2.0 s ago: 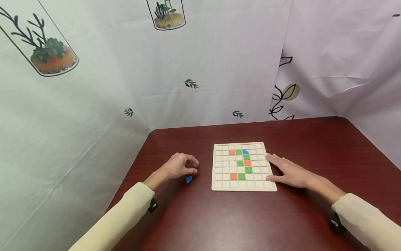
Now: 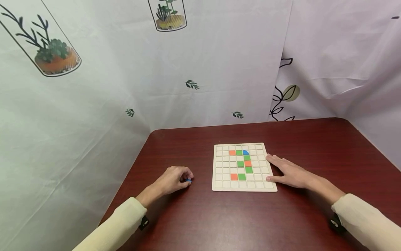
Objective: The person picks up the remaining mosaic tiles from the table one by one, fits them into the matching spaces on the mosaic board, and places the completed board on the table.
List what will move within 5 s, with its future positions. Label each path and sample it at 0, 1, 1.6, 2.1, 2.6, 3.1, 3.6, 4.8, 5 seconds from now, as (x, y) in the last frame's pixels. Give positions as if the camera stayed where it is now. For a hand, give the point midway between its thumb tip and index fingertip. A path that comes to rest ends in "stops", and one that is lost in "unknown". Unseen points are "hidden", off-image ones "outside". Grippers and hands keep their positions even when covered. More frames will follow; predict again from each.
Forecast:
blue quarter-circle mosaic tile: (189, 180) (195, 178) (206, 171) (218, 166) (230, 166) (244, 172) (250, 175) stops
left hand: (188, 183) (194, 174) (205, 167) (217, 162) (229, 162) (244, 169) (249, 172) (249, 177) (249, 177)

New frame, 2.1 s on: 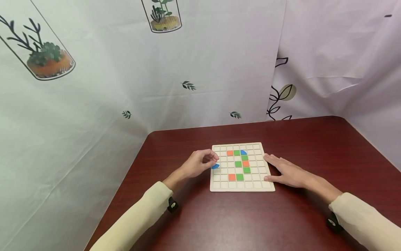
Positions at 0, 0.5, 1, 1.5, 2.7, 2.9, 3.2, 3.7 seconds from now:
blue quarter-circle mosaic tile: (216, 167) (228, 166) (242, 172) (247, 175) stops
left hand: (214, 163) (227, 163) (241, 169) (246, 172) (247, 177) stops

